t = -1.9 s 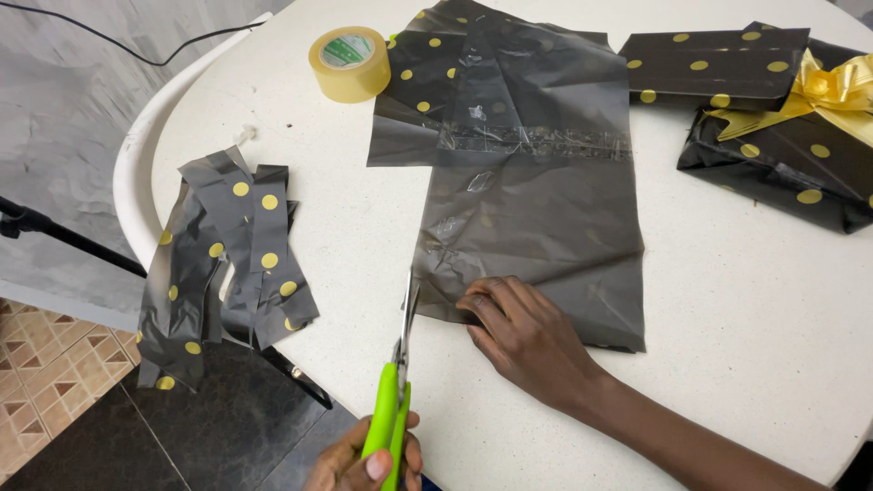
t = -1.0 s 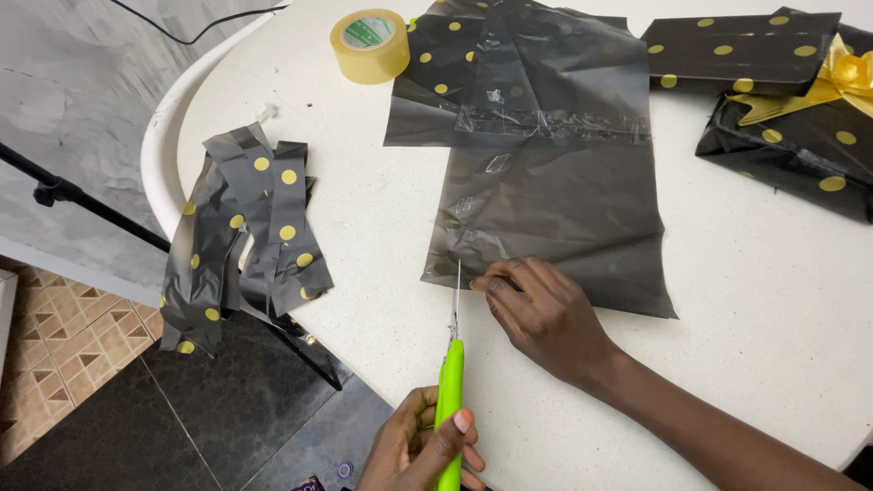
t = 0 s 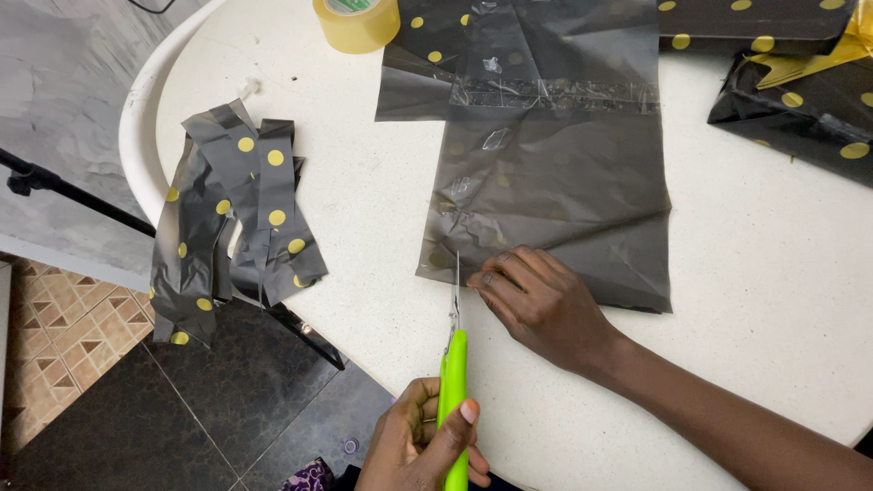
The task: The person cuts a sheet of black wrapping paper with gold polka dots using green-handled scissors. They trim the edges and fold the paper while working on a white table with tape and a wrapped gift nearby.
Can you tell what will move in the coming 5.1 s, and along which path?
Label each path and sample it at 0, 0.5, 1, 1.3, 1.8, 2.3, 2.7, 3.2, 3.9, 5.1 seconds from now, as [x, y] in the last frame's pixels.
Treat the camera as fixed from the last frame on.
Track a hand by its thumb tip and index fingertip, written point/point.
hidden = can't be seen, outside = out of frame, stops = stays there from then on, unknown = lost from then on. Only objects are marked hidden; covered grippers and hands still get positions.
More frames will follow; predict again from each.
left hand: [472, 393]/[461, 392] [471, 389]/[458, 392] [472, 390]/[461, 391] [473, 392]/[470, 397] [477, 396]/[473, 399] [476, 395]/[468, 398] [476, 395]/[468, 400] [451, 383]/[459, 394] [473, 392]/[471, 395] [475, 399]/[468, 388]

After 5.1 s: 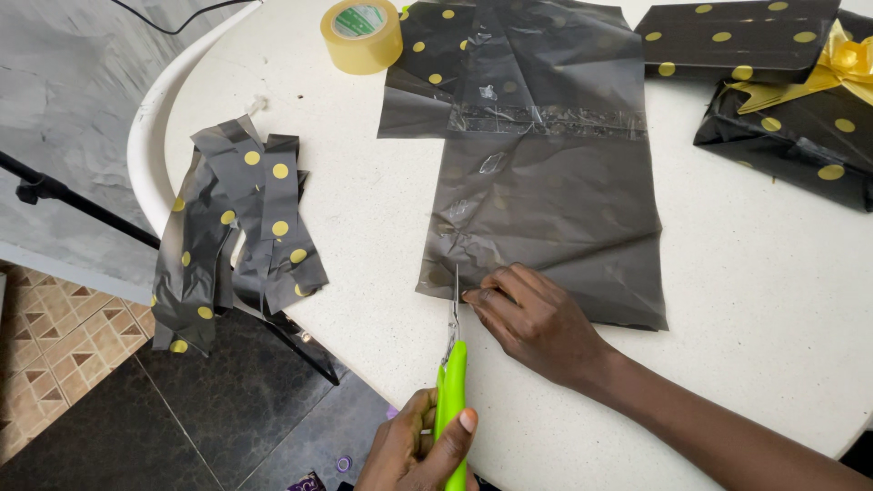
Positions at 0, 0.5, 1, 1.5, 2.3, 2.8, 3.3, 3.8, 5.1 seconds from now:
left hand: [468, 408]/[461, 399] [467, 406]/[460, 397] [466, 402]/[456, 400] [468, 398]/[455, 397] [466, 394]/[453, 394] [466, 392]/[456, 389] [465, 392]/[455, 394] [462, 394]/[453, 391] [459, 390]/[449, 383]
right hand: [478, 311]/[475, 298] [478, 314]/[474, 300] [476, 315]/[479, 304] [477, 318]/[478, 306] [476, 320]/[476, 308] [477, 320]/[478, 309] [477, 322]/[477, 311] [477, 324]/[480, 316] [480, 330]/[482, 323]

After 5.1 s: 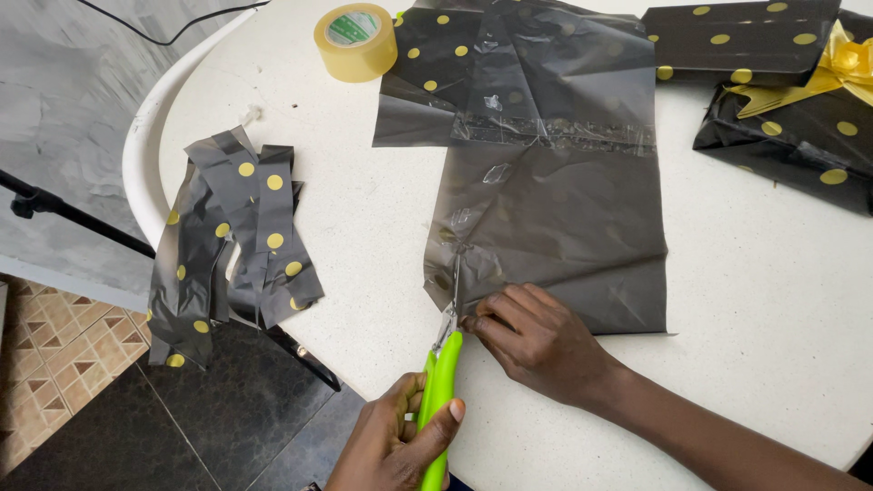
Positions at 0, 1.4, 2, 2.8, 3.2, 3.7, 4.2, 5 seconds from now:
green-handled scissors: [450, 341] [449, 328] [452, 322] [451, 307] [450, 309] [451, 316] [456, 318] [450, 309]
long translucent black wrapping sheet: [552, 170] [553, 172] [553, 172] [552, 173] [551, 173] [552, 190] [558, 192] [541, 191]
left hand: [457, 397]/[449, 390] [460, 383]/[457, 382] [463, 375]/[458, 376] [462, 355]/[457, 367] [459, 358]/[458, 368] [461, 363]/[461, 376] [469, 372]/[464, 378] [463, 358]/[459, 375]
right hand: [479, 336]/[481, 329] [478, 344]/[478, 335] [480, 345]/[482, 339] [479, 344]/[477, 335] [479, 343]/[481, 338] [482, 356]/[484, 350] [484, 361]/[485, 353] [479, 369]/[481, 362]

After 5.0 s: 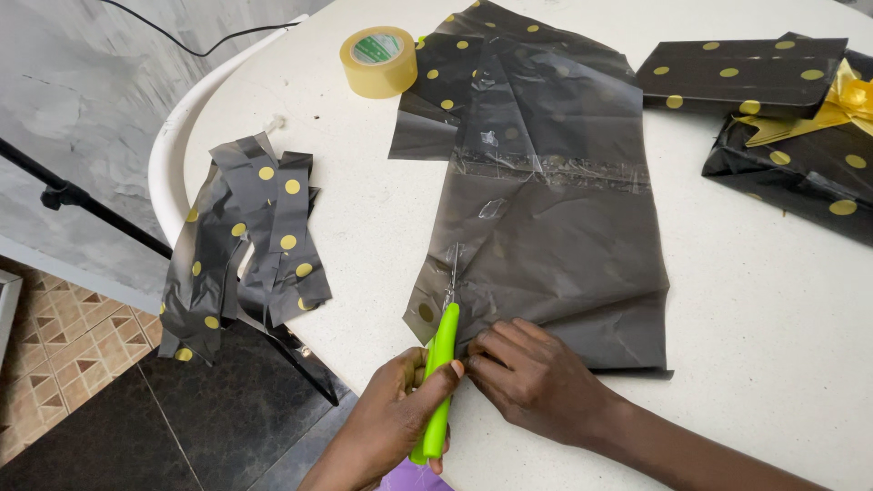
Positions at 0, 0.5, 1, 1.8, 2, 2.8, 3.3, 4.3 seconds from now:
green-handled scissors: [450, 314] [455, 313] [455, 313] [457, 318] [460, 318] [459, 317] [463, 317] [466, 322]
long translucent black wrapping sheet: [547, 202] [550, 198] [554, 207] [555, 216] [556, 215] [559, 212] [568, 214] [555, 218]
left hand: [460, 363]/[455, 382] [464, 366]/[451, 381] [462, 366]/[458, 376] [463, 371]/[452, 382] [465, 371]/[450, 388] [465, 368]/[457, 388] [470, 370]/[454, 408] [477, 373]/[455, 402]
right hand: [475, 376]/[478, 369] [476, 376]/[482, 369] [477, 386]/[479, 376] [519, 335]/[507, 303] [630, 197]/[640, 183] [631, 180]/[670, 175] [629, 219]/[668, 205] [478, 199]/[463, 186]

